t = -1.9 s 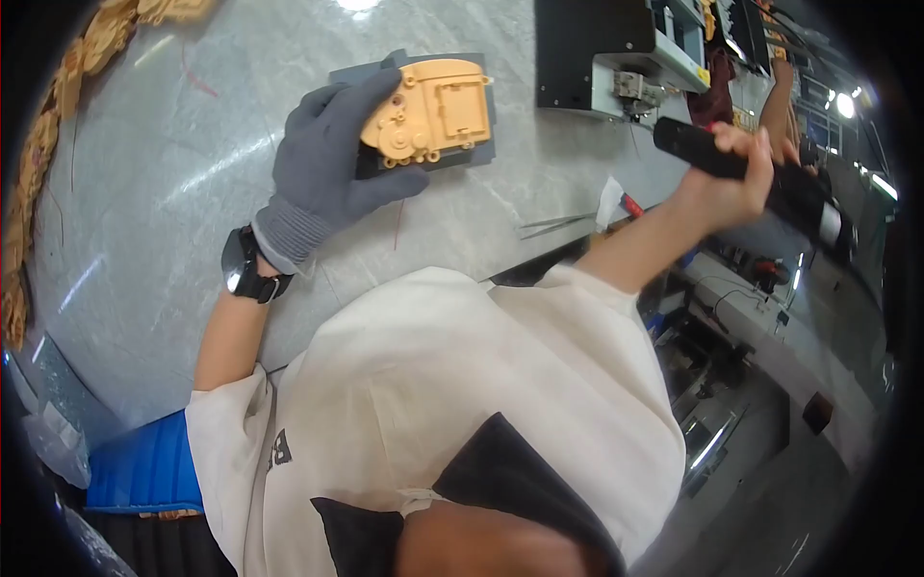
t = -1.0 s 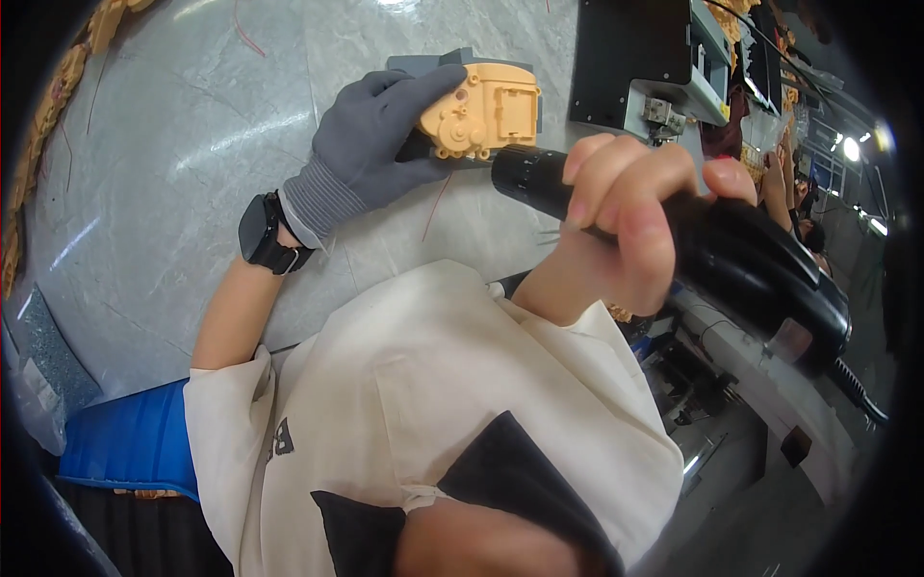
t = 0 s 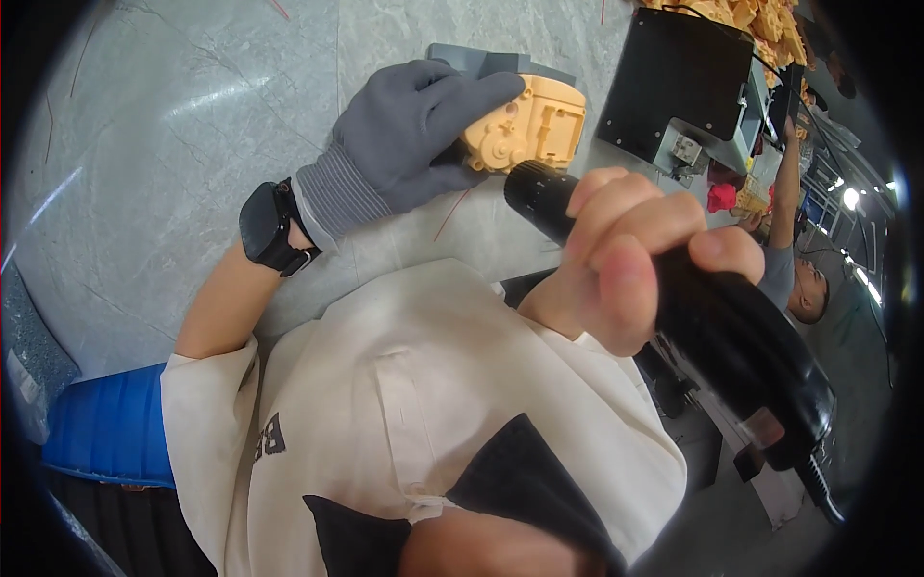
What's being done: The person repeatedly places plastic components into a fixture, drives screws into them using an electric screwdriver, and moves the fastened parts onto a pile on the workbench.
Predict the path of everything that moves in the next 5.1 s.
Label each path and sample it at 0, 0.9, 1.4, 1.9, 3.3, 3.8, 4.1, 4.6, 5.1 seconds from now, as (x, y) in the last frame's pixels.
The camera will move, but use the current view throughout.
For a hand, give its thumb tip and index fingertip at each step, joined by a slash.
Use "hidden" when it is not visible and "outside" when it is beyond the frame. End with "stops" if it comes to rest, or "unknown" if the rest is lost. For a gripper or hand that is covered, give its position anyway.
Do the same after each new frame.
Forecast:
black electric screwdriver: (679, 288) (770, 233) (776, 252) (794, 160) (729, 311) (710, 241) (730, 284) (658, 263) (668, 236)
orange plastic housing: (525, 124) (515, 117) (521, 117) (525, 125) (645, 192) hidden hidden hidden hidden
left hand: (469, 176)/(509, 82) (463, 166)/(497, 77) (478, 164)/(486, 83) (478, 162)/(489, 93) (533, 154)/(705, 150) unknown
right hand: (611, 259)/(719, 233) (773, 198)/(790, 209) (766, 200)/(829, 159) (743, 118)/(812, 120) (733, 294)/(765, 279) (701, 204)/(733, 200) (719, 233)/(772, 228) (646, 237)/(676, 221) (648, 202)/(682, 186)

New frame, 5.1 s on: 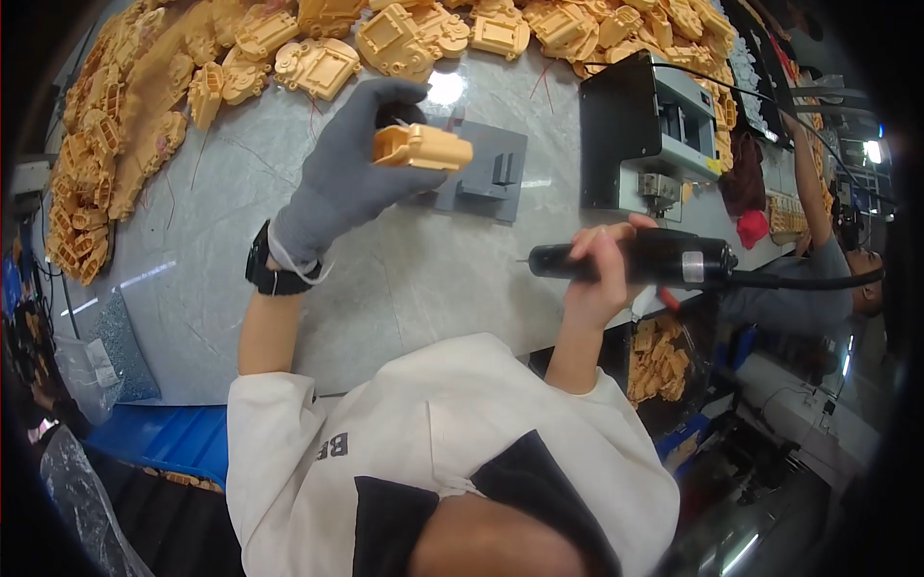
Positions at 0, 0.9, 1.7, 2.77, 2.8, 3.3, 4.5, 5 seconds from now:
black electric screwdriver: (635, 260) (608, 244) (744, 283) (641, 269) (638, 268) (618, 262) (590, 284) (562, 254)
orange plastic housing: (422, 149) (452, 231) (460, 231) (475, 223) (475, 222) (479, 223) (488, 207) (486, 211)
gray plastic fixture: (474, 170) (457, 230) (467, 229) (464, 220) (463, 220) (476, 211) stops
left hand: (431, 172)/(418, 93) (468, 215)/(491, 171) (471, 257)/(462, 181) (455, 272)/(447, 203) (455, 273)/(447, 204) (461, 267)/(454, 203) (464, 249)/(461, 176) (459, 256)/(459, 181)
right hand: (602, 236)/(635, 213) (563, 227)/(593, 202) (737, 244)/(770, 235) (580, 235)/(646, 194) (574, 234)/(640, 194) (574, 237)/(623, 192) (552, 294)/(608, 212) (510, 235)/(551, 185)

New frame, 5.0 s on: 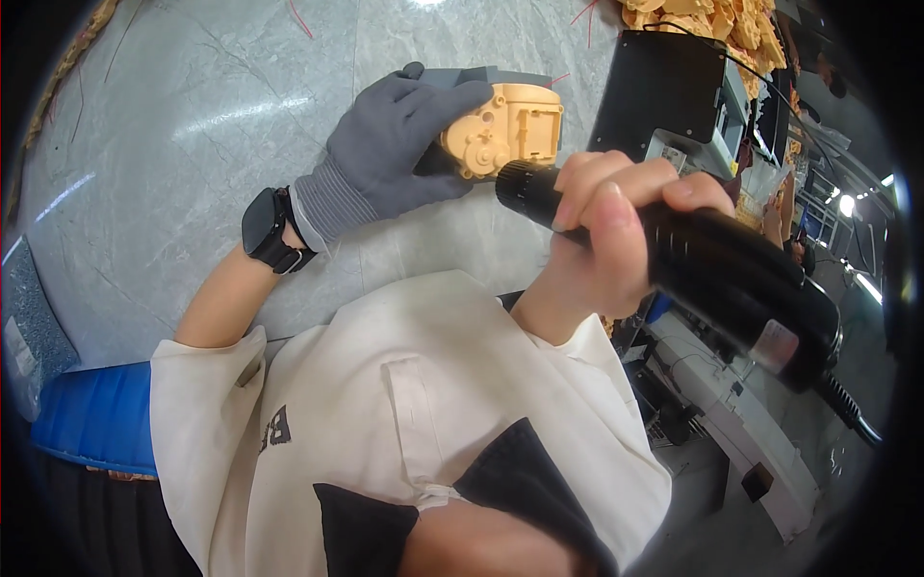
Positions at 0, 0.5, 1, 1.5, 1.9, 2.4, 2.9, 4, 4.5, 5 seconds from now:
black electric screwdriver: (676, 252) (674, 277) (760, 245) (746, 237) (727, 158) (699, 156) (709, 158) (728, 273) (699, 289) (672, 236)
orange plastic housing: (502, 131) (507, 128) (502, 130) (514, 149) (513, 149) (507, 151) (509, 148) hidden hidden hidden
orange plastic housing: outside outside outside outside outside outside outside outside outside (321, 54)
left hand: (454, 177)/(484, 88) (457, 178)/(497, 125) (446, 176)/(484, 113) (454, 189)/(504, 135) (458, 190)/(504, 142) (463, 186)/(505, 144) (474, 208)/(491, 119) unknown
right hand: (608, 199)/(684, 165) (584, 214)/(666, 184) (763, 202)/(784, 216) (705, 175)/(768, 130) (659, 90)/(723, 66) (634, 85)/(713, 85) (714, 143)/(744, 109) (755, 273)/(772, 254) (700, 268)/(726, 258) (661, 207)/(690, 192)

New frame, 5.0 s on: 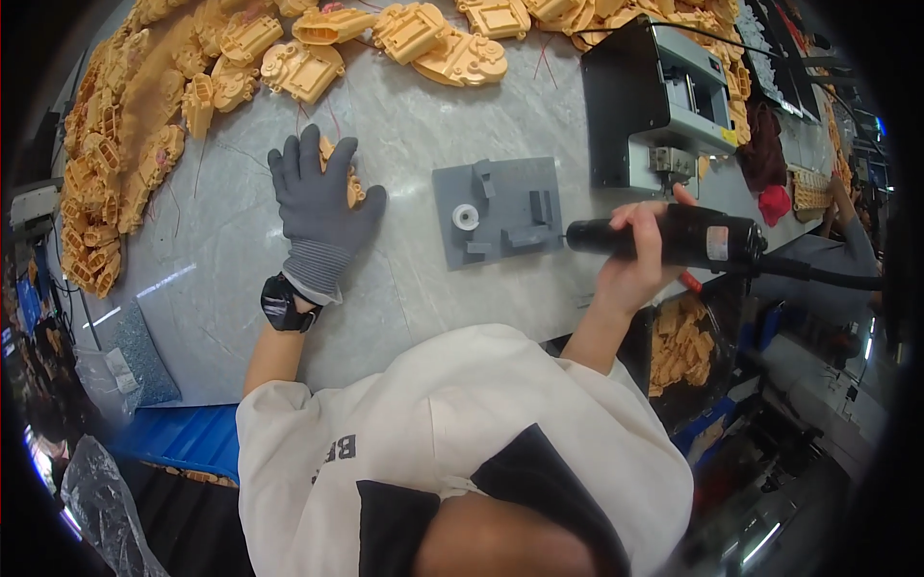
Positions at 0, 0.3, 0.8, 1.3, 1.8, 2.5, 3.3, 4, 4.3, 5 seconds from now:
black electric screwdriver: (668, 238) (663, 240) (662, 235) (664, 231) (698, 281) (751, 208) (661, 232) (693, 239) (766, 185) (609, 306)
orange plastic housing: (341, 173) (392, 220) (380, 209) (509, 215) (524, 217) (480, 215) (501, 207) (502, 208) (501, 205) (521, 208)
left hand: (375, 193)/(351, 134) (394, 225)/(354, 160) (394, 236)/(371, 176) (494, 267)/(536, 209) (528, 297)/(570, 208) (465, 265)/(461, 186) (478, 257)/(485, 175) (491, 249)/(488, 175) (491, 244)/(481, 169) (496, 248)/(510, 184)
right hand: (641, 212)/(676, 185) (639, 214)/(672, 184) (631, 208)/(668, 180) (624, 207)/(661, 177) (693, 262)/(721, 225) (727, 186)/(743, 170) (607, 201)/(647, 147) (676, 209)/(713, 161) (758, 153)/(783, 151) (580, 295)/(644, 226)

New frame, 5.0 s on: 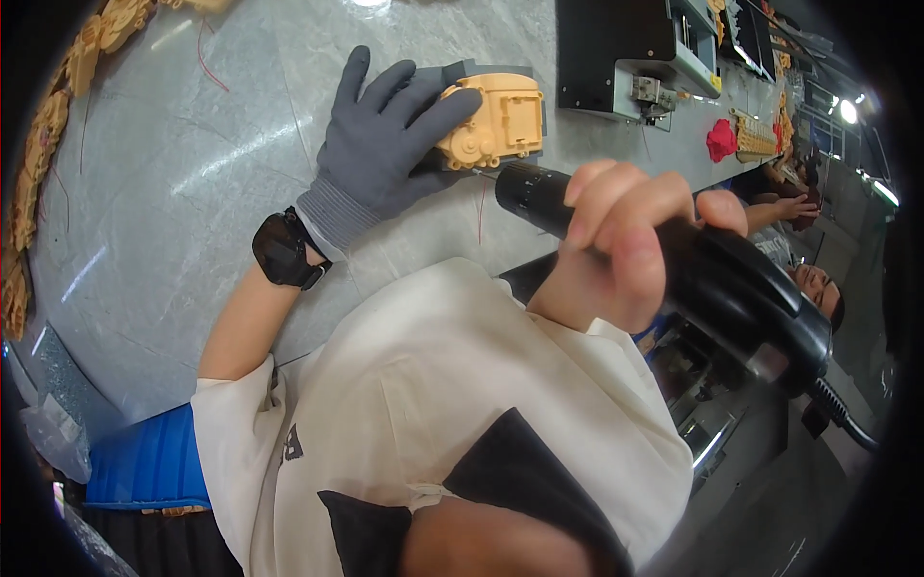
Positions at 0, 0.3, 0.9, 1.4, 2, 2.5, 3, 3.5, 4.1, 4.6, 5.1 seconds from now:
black electric screwdriver: (671, 260) (649, 223) (627, 197) (637, 199) (757, 163) (723, 155) (686, 75) (678, 64) (671, 55) (675, 175) (656, 174)
orange plastic housing: (488, 123) (491, 119) (487, 121) (493, 117) (476, 104) (483, 112) (483, 114) (484, 113) (481, 116) (487, 111) (117, 136)
left hand: (451, 170)/(480, 94) (451, 166)/(476, 93) (456, 170)/(476, 92) (458, 169)/(482, 92) (433, 158)/(458, 79) (446, 163)/(460, 92) (449, 162)/(456, 96) (452, 166)/(460, 101) (450, 169)/(456, 98) (481, 104)/(441, 18) (75, 190)/(104, 135)
right hand: (626, 241)/(721, 177) (631, 202)/(707, 138) (614, 195)/(673, 131) (565, 191)/(654, 131) (740, 122)/(765, 128) (674, 100)/(757, 50) (603, 24)/outside (593, 18)/outside (575, 15)/outside (686, 182)/(701, 134) (628, 143)/(676, 120)

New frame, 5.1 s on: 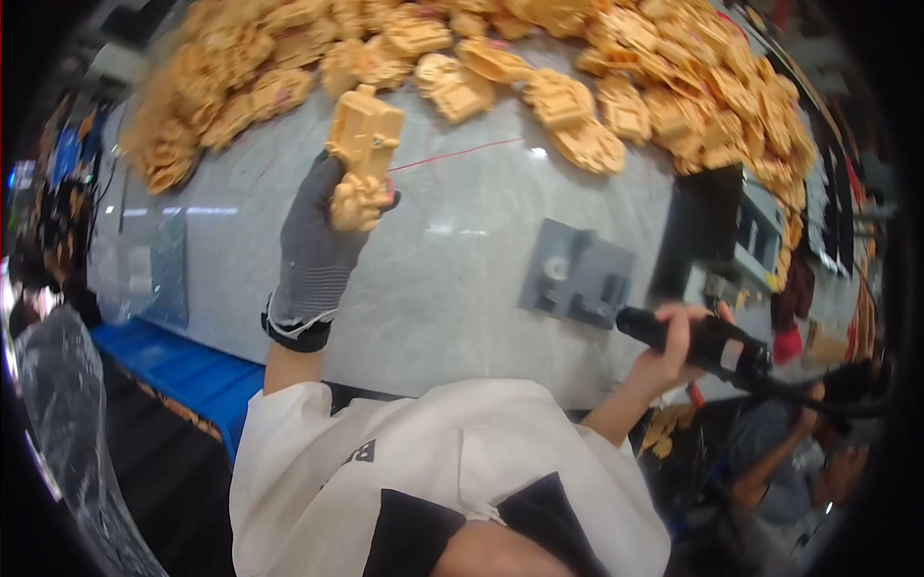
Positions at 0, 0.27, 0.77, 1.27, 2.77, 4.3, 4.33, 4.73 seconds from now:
black electric screwdriver: (696, 343) (688, 345) (688, 347) (687, 335) (679, 334) (761, 315) (755, 331) (786, 332)
orange plastic housing: (362, 156) (337, 176) hidden hidden hidden hidden hidden hidden
orange plastic housing: (455, 87) (455, 87) (455, 87) (455, 87) (568, 271) (579, 264) stops
left hand: (325, 163)/(357, 148) (300, 182)/(330, 174) (32, 316)/(39, 268) (270, 50)/(273, 11) (532, 300)/(574, 237) (545, 296)/(564, 236) stops
right hand: (680, 316)/(721, 303) (679, 320)/(717, 307) (680, 321)/(711, 308) (669, 306)/(705, 297) (658, 301)/(695, 290) (759, 306)/(785, 298) (751, 316)/(779, 307) (785, 298)/(810, 300)

